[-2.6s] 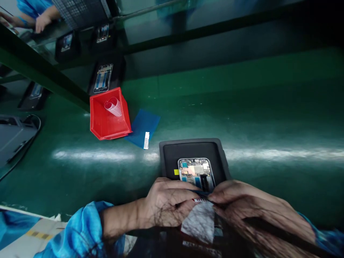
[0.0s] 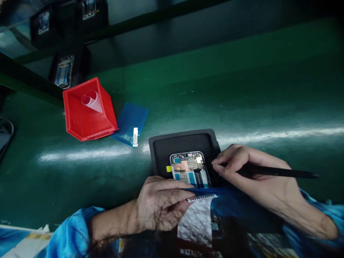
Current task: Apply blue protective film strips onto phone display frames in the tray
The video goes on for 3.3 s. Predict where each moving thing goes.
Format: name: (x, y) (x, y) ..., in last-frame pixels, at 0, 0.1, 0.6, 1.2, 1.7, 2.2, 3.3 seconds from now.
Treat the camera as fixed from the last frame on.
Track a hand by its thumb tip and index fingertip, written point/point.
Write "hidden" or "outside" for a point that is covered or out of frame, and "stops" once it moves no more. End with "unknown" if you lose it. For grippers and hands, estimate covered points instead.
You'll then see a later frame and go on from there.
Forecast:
black tweezers: (266, 171) (265, 170) (288, 191) (280, 237) (287, 226) (252, 156) (250, 166)
right hand: (215, 164)/(231, 177) (214, 165)/(230, 177) (236, 180)/(258, 198) (240, 223)/(247, 242) (228, 207)/(250, 229) (208, 152)/(220, 161) (207, 156)/(215, 167)

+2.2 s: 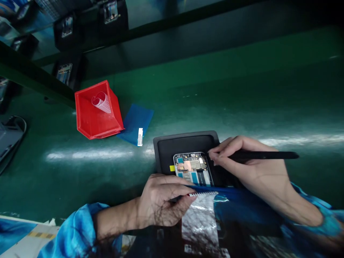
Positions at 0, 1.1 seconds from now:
black tweezers: (254, 156) (252, 166)
right hand: (211, 152)/(223, 160) (210, 156)/(218, 167)

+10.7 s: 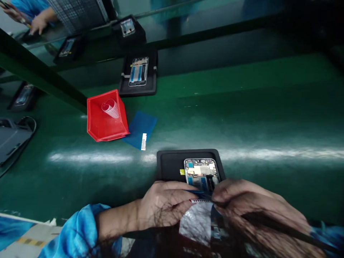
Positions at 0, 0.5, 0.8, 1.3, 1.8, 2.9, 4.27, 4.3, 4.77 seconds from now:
black tweezers: (266, 222) (253, 226) (253, 227) (253, 227) (268, 166) (274, 171) (256, 221) (256, 224) (266, 229)
blue film with white sticker sheet: (199, 219) (198, 220) (198, 220) (198, 218) (205, 214) (206, 213) (200, 217) stops
left hand: (194, 203)/(199, 201) (193, 203)/(198, 200) (193, 201)/(197, 200) (192, 202)/(196, 200) (193, 199)/(198, 198) (193, 202)/(198, 196) (193, 195)/(195, 195) stops
right hand: (231, 213)/(228, 220) (225, 209)/(218, 221) unknown

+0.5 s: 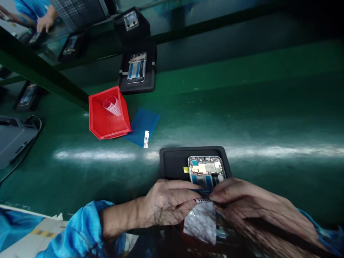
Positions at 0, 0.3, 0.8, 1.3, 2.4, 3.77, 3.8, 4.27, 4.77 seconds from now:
black tweezers: (263, 228) (263, 228) (263, 229) (279, 164) (287, 169) (267, 223) (266, 226) (278, 231) (280, 235)
blue film with white sticker sheet: (202, 219) (202, 219) (202, 217) (210, 213) (211, 212) (205, 216) stops
left hand: (197, 202)/(202, 199) (197, 199)/(201, 198) (196, 200)/(201, 198) (197, 198)/(202, 196) (197, 200)/(202, 195) (197, 194)/(199, 194) stops

